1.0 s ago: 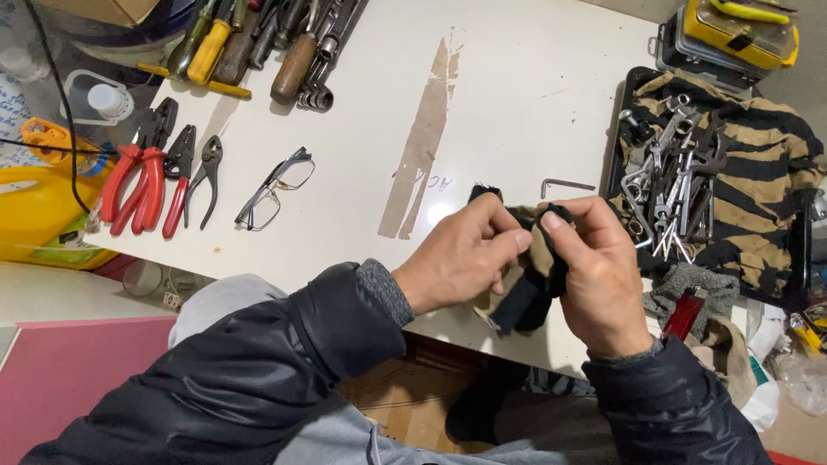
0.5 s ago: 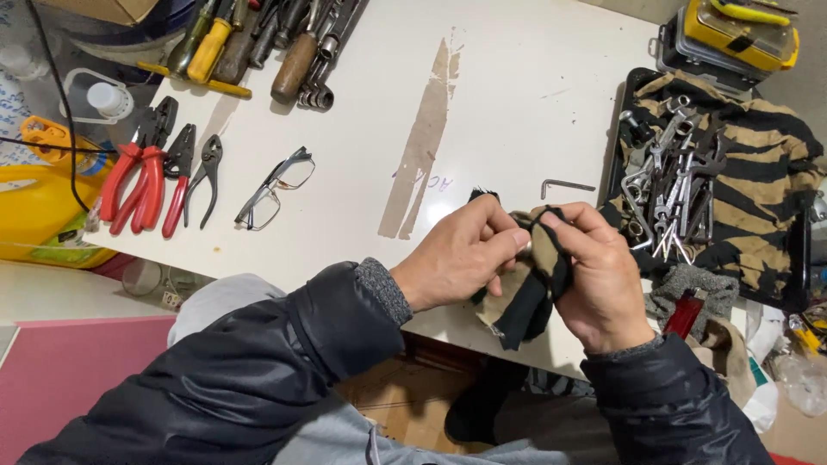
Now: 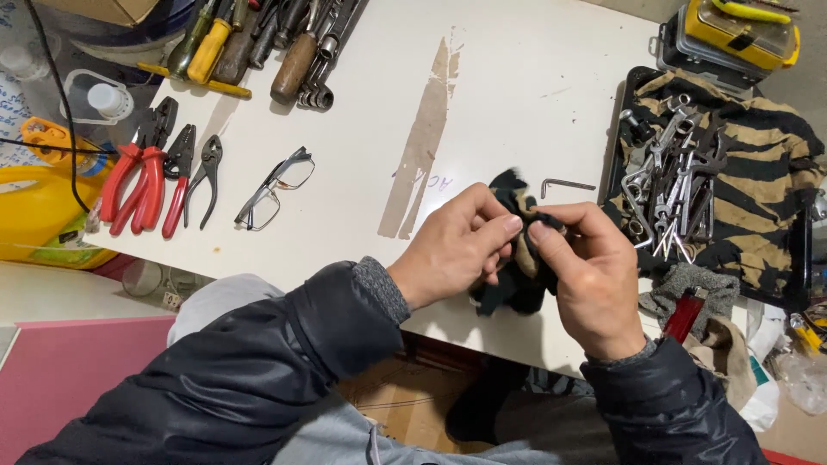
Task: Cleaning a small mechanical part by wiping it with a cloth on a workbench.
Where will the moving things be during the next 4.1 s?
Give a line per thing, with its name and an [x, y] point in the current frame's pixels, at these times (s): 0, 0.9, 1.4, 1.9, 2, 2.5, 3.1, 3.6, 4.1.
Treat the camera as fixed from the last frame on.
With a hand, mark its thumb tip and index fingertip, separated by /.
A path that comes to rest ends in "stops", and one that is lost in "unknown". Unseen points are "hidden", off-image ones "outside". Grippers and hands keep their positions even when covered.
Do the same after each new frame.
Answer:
black and tan striped cloth: [519, 256] [515, 261] [522, 278] [516, 264] [516, 270] [512, 267] [512, 265] [521, 276] [518, 280]
small shiny metal part: hidden hidden hidden [500, 240] [501, 240] [503, 239] [506, 237] [518, 239] hidden
left hand: [515, 219]/[509, 225] [513, 216]/[509, 230] [521, 229]/[517, 244] [512, 224]/[511, 238] [513, 229]/[511, 239] [510, 217]/[509, 234] [507, 214]/[506, 229] [515, 217]/[512, 232] [521, 235]/[513, 240]
right hand: [538, 223]/[536, 208] [534, 225]/[527, 217] [533, 219]/[533, 226] [529, 233]/[527, 225] [539, 222]/[537, 229] [521, 239]/[522, 218] [525, 235]/[525, 222] [543, 214]/[538, 214] [528, 220]/[525, 224]

